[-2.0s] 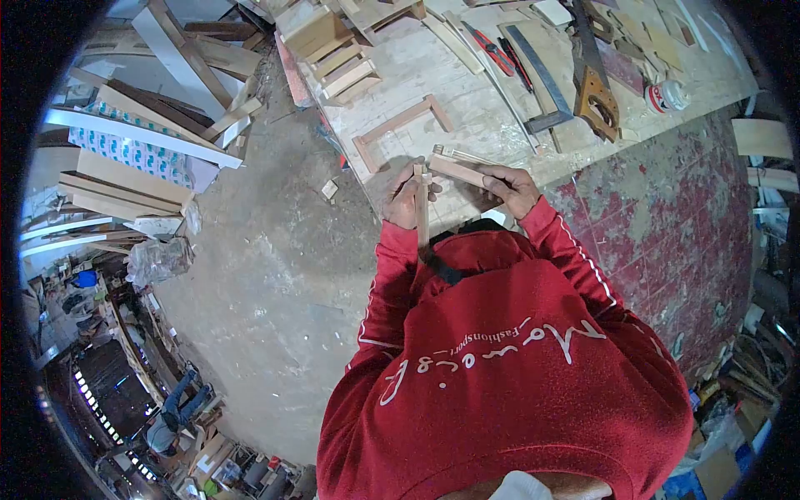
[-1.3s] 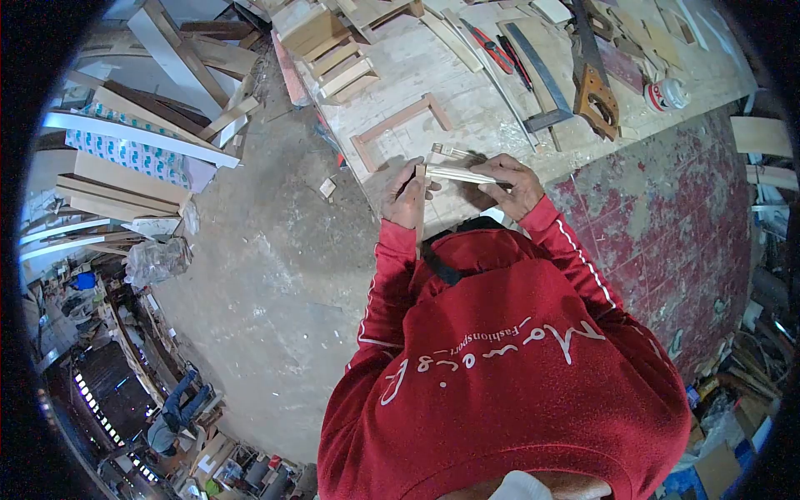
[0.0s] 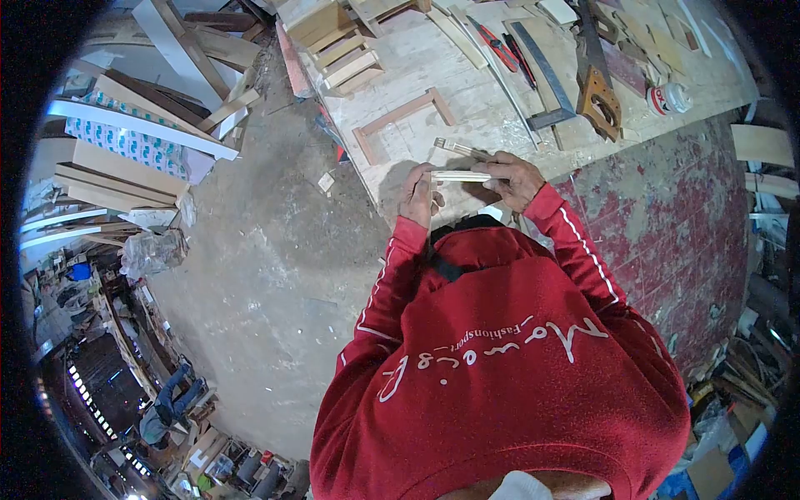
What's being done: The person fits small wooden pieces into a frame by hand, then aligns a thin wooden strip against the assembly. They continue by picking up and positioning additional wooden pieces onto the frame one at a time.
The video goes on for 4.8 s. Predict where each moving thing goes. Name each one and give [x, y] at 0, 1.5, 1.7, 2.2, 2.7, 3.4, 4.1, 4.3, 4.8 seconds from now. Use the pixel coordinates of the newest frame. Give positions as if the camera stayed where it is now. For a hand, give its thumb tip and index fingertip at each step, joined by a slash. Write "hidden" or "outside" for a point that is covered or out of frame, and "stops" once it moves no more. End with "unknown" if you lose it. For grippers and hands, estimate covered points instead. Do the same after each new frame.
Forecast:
short notched wooden side piece: [428, 206] [425, 209] [424, 208] [418, 210] [419, 219] [418, 223] [401, 223] [391, 220] [391, 216]
short grooved wooden crosspiece: [464, 176] [459, 179] [459, 178] [457, 173] [460, 177] [458, 184] [439, 167] [420, 162] [414, 153]
left hand: [423, 177]/[432, 166] [425, 178]/[427, 178] [424, 177]/[426, 177] [417, 181]/[418, 167] [420, 181]/[423, 168] [422, 188]/[426, 177] [391, 181]/[395, 179] [377, 184]/[380, 178] [370, 178]/[375, 174]
right hand: [491, 185]/[474, 168] [483, 187]/[466, 172] [481, 187]/[465, 171] [488, 179]/[472, 164] [491, 182]/[478, 167] [489, 191]/[472, 173] [499, 151]/[493, 133] [492, 157]/[493, 140] [489, 169]/[498, 150]

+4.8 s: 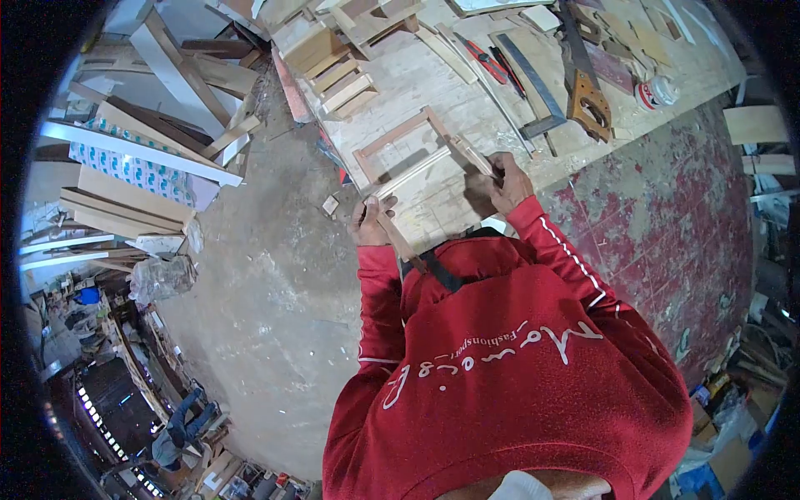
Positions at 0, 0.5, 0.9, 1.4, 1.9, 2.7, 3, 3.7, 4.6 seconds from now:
short notched wooden side piece: [394, 234] [395, 224] [396, 223] [399, 223] [403, 221] [410, 217] stops
short grooved wooden crosspiece: [412, 171] [414, 160] [415, 160] [429, 167] [434, 165] [443, 163] [444, 161] [444, 165] [447, 158]
short notched wooden side piece: [475, 157] [473, 159] [476, 162] [480, 190] [493, 183] [499, 184] [498, 186] [501, 190] [504, 185]
left hand: [372, 198]/[376, 193] [375, 184]/[377, 181] [374, 187]/[379, 182] [381, 188]/[387, 182] [385, 186]/[390, 177] [396, 181]/[402, 175] [399, 177]/[403, 172] [398, 175]/[400, 171] [404, 176]/[406, 166]
right hand: [485, 181]/[494, 162] [479, 177]/[485, 167] [478, 178]/[482, 160] [482, 178]/[483, 163] [490, 168]/[486, 145] [489, 149]/[492, 144] [491, 148]/[495, 144] [492, 151]/[493, 148] [495, 139]/[492, 138]

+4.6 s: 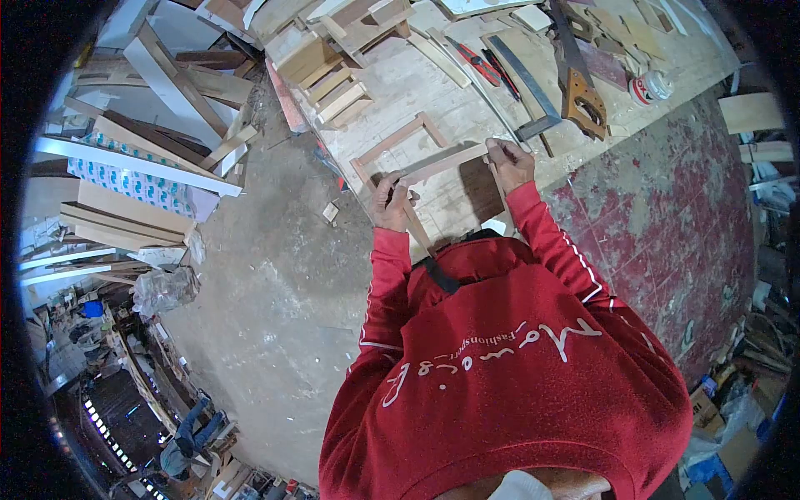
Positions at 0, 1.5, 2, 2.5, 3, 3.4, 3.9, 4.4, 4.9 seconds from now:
left hand: [402, 183]/[403, 174] [387, 177]/[400, 169] [394, 174]/[403, 171] [393, 178]/[401, 174] [394, 176]/[401, 173] [396, 173]/[402, 171] stops
right hand: [490, 143]/[487, 142] [483, 146]/[482, 136] [480, 150]/[479, 140] [484, 149]/[477, 136] [483, 151]/[474, 139] [482, 156]/[471, 143] [484, 153]/[472, 142] stops

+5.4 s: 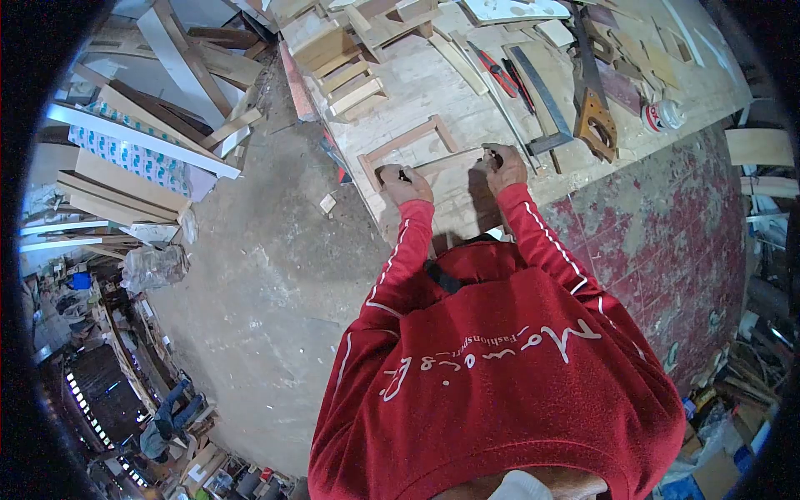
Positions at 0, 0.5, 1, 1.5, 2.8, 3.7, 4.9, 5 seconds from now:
left hand: [406, 170]/[399, 166] [414, 176]/[397, 168] [420, 193]/[405, 170] [415, 193]/[411, 168] [412, 187]/[411, 169] stops

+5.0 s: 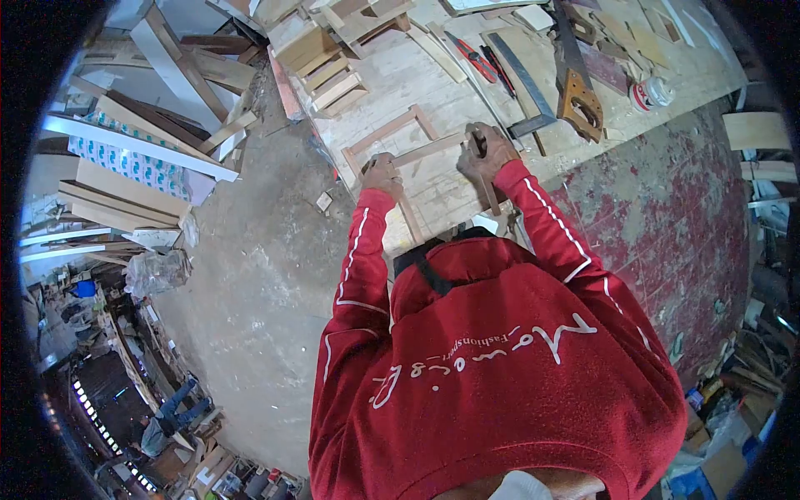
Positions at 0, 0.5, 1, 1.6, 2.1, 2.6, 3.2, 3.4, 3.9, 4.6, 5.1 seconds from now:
short notched wooden side piece: [408, 211] [406, 211] [407, 210] [405, 210] [406, 213] [408, 219] [393, 203] [387, 193] [410, 193] [415, 199] [409, 207]
long thin pale wooden strip: [479, 90] [479, 90] [479, 90] [479, 90] [476, 83] [475, 63] [438, 41] [436, 96] [549, 101] [550, 132] [539, 155]
left hand: [397, 174]/[392, 157] [396, 176]/[390, 156] [397, 177]/[391, 159] [395, 177]/[389, 159] [395, 178]/[386, 163] [400, 176]/[383, 167] [390, 175]/[379, 158] [386, 171]/[380, 156] [415, 170]/[413, 154] [421, 171]/[427, 158] [411, 163]/[418, 161]
right hand: [471, 151]/[475, 128] [475, 165]/[483, 144] [476, 166]/[484, 148] [487, 143]/[502, 130] [499, 116]/[507, 108] [491, 104]/[499, 94] [475, 108]/[472, 98] [480, 152]/[474, 150] [482, 141]/[484, 126] [468, 154]/[474, 139] [476, 159]/[472, 148]

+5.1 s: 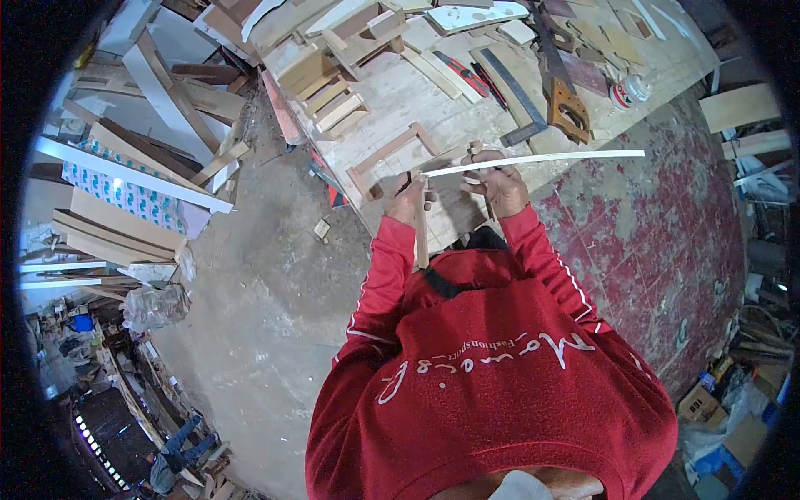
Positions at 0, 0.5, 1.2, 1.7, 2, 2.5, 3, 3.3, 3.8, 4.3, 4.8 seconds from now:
short notched wooden side piece: [420, 220] [419, 223] [422, 224] [417, 221] [411, 223] [414, 226] [413, 232] [409, 239] [416, 252] [419, 256] hidden
short grooved wooden crosspiece: [440, 161] [440, 161] [440, 161] [440, 161] [440, 161] [440, 161] [440, 161] [440, 161] [423, 168] [408, 169] [417, 180]
long thin pale wooden strip: [540, 157] [527, 164] [525, 119] [496, 104] [487, 92] [483, 90] [485, 97] stops
left hand: [420, 177]/[425, 175] [420, 184]/[424, 181] [416, 178]/[423, 180] [410, 184]/[413, 174] [405, 187]/[409, 179] [406, 187]/[407, 179] [408, 193]/[401, 185] [401, 201]/[390, 193] [408, 204]/[391, 194] [409, 198]/[388, 181] [410, 179]/[407, 175]
right hand: [483, 167]/[478, 157] [483, 165]/[480, 161] [495, 139]/[491, 139] [492, 126]/[507, 115] [484, 117]/[502, 104] [488, 117]/[501, 104] [480, 172]/[492, 156] [479, 182]/[493, 160] [444, 174]/[430, 155] [440, 177]/[437, 159] [436, 190]/[435, 172]

